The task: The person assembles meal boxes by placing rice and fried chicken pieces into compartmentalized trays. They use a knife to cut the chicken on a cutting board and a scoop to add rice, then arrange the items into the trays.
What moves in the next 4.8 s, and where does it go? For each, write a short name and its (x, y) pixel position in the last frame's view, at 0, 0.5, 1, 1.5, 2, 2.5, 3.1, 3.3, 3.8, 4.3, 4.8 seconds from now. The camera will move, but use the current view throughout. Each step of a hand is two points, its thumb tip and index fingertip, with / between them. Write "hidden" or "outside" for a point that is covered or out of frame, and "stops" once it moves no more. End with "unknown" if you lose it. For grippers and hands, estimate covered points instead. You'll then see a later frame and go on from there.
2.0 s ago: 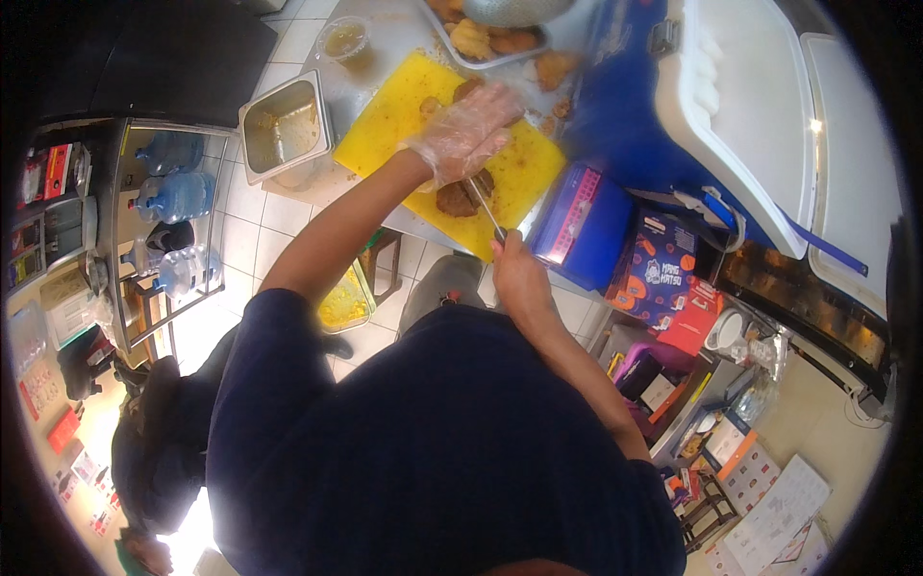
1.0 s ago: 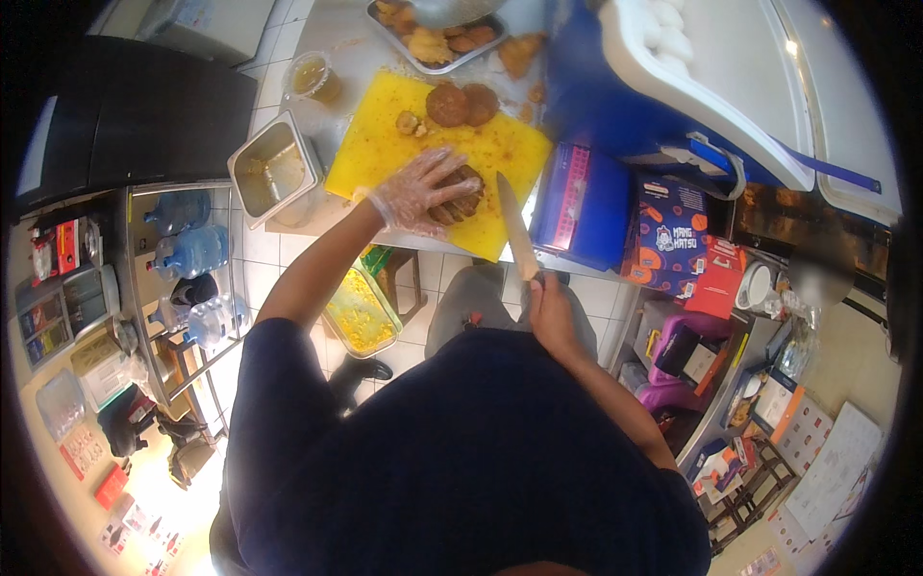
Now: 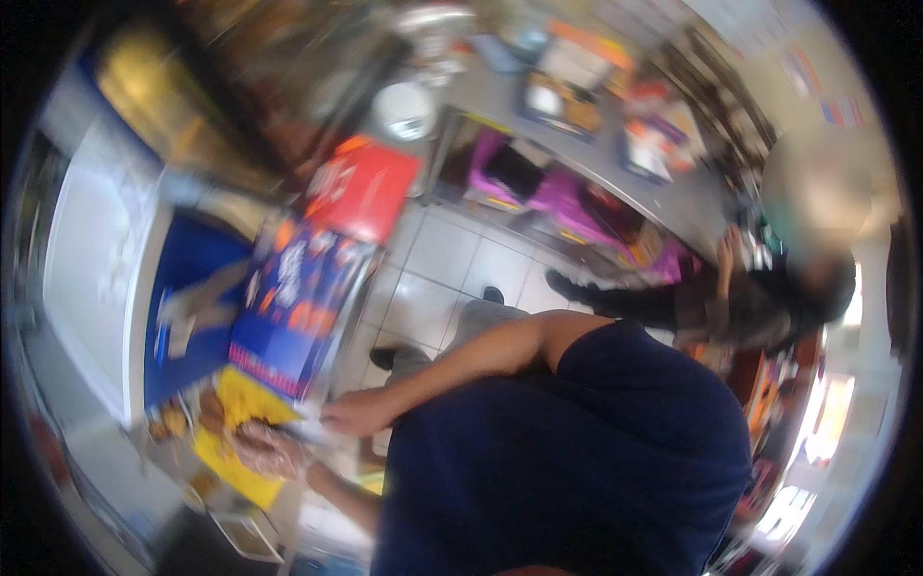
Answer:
kitchen knife with black handle: (300, 428) (615, 223) (686, 220) (589, 132) (467, 190) (452, 170) (445, 199) (448, 221) (430, 244) (423, 213) (545, 151)
sliced brown meat patty: (257, 436) (610, 172) (656, 176) (658, 170) (658, 170) (658, 170) (658, 170) (658, 170) hidden hidden hidden
clear packet of greens: hidden hidden hidden hidden hidden outside (716, 155) hidden hidden hidden (655, 172)
long white paper receipt: hidden outside outside outside outside outside outside outside outside (666, 135) (675, 204)
left hand: (245, 418)/(226, 429) (615, 176)/(605, 153) (655, 196)/(647, 169) (594, 199)/(585, 202) (508, 178)/(513, 179) (503, 163)/(504, 170) (500, 198)/(488, 197) (500, 215)/(492, 218) (460, 237)/(455, 231) (476, 227)/(470, 231) (581, 186)/(574, 191)
right hand: (328, 425)/(330, 420) (627, 238)/(617, 243) (684, 248)/(683, 252) (613, 184)/(609, 161) (553, 5)/outside outside (711, 152)/(711, 149) (670, 176)/(681, 171) outside (669, 150)/(679, 146) (663, 215)/(670, 210)

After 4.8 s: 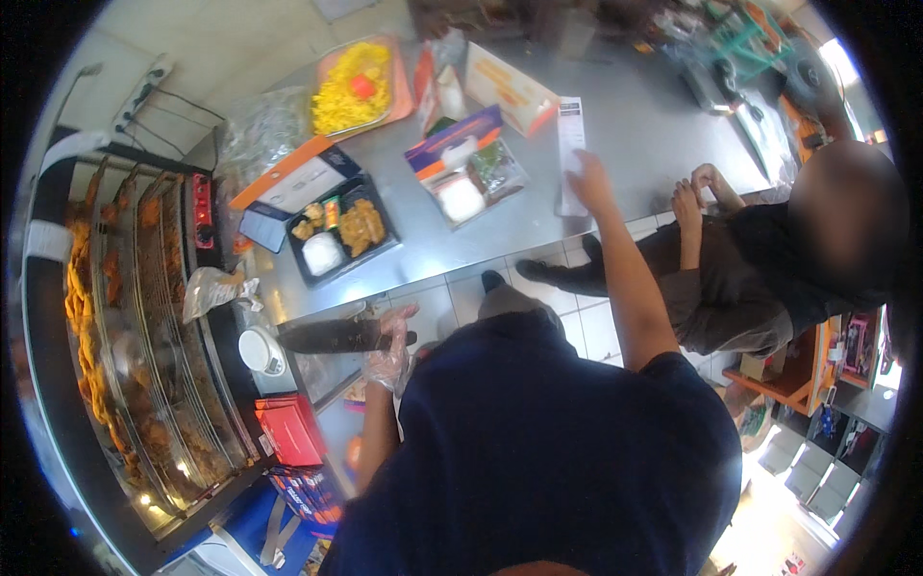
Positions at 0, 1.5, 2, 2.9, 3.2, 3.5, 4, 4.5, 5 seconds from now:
kitchen knife with black handle: (340, 337) (414, 240) (420, 221) stops
left hand: (402, 321)/(411, 313) (432, 268)/(413, 269) (560, 264)/(558, 235) (562, 260)/(564, 226) (563, 261)/(564, 228) (562, 260)/(564, 226) (569, 230)/(565, 204) stops
right hand: (572, 171)/(579, 155) (573, 198)/(581, 178) (575, 198)/(577, 190) (585, 164)/(588, 164) (592, 160)/(595, 160) (575, 171)/(578, 168) (578, 171)/(580, 168) (589, 173)/(592, 172) (588, 170)/(591, 167)

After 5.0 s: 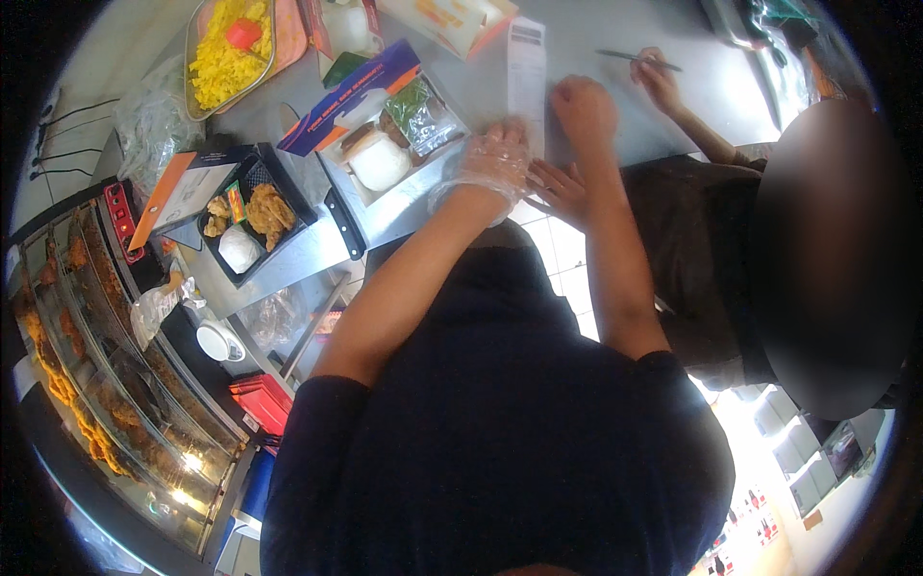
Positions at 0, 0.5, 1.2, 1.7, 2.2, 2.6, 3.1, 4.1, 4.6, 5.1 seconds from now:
red plastic scoop: (245, 33) (245, 33) (245, 33) outside (266, 45) (255, 73) (264, 22) (275, 159) (276, 159) (252, 80)
portion of yellow scrambled egg: hidden hidden hidden hidden hidden hidden (216, 32) (219, 179) (209, 205) (209, 205)
left hand: (523, 178)/(520, 136) (527, 177)/(522, 131) (101, 317)/(109, 278) (166, 147)/(186, 144) (252, 110)/(256, 111) (256, 107)/(255, 108) (218, 65)/(230, 51) (282, 232)/(266, 193) (279, 226)/(248, 190) (283, 211)/(273, 176)
right hand: (551, 94)/(556, 90) (571, 109)/(574, 107) (250, 52)/(241, 14) (309, 1)/outside (306, 44)/(316, 45) (286, 63)/(295, 65) (287, 12)/(287, 25) (289, 177)/(289, 178) (303, 186)/(293, 173) (266, 92)/(286, 94)

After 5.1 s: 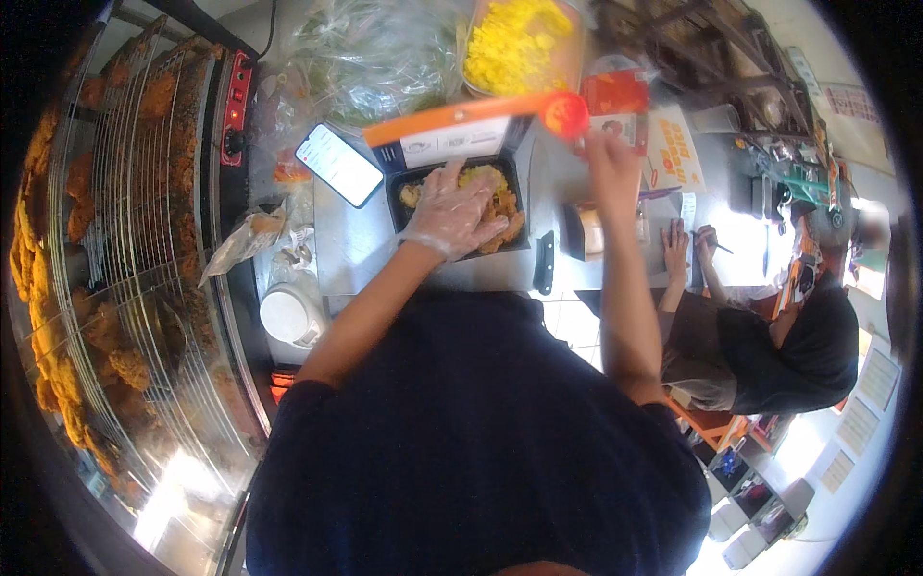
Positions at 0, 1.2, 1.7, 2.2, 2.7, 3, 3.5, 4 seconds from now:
kitchen knife with black handle: (545, 233) (545, 233) (579, 273) (550, 350) (438, 393) (376, 505) (336, 530) (338, 539)
red plastic scoop: (565, 114) (537, 84) stops
black meal tray with orange lid: (459, 206) (511, 213) (528, 212) (596, 209) (602, 466) stops
portion of yellow scrambled egg: (487, 179) (539, 191) (555, 191) (620, 201) (637, 309) stops
left hand: (499, 225)/(487, 186) (436, 220)/(432, 194) (451, 204)/(434, 188) (546, 195)/(532, 179) (400, 458)/(399, 436) (433, 519)/(428, 503) (427, 518)/(423, 506) (354, 511)/(356, 494)
right hand: (585, 139)/(579, 146) (624, 239)/(630, 238) (561, 313)/(571, 307) (564, 398)/(559, 382) (474, 367)/(473, 359) (395, 469)/(375, 470) (330, 499)/(322, 499) (375, 449)/(365, 448)

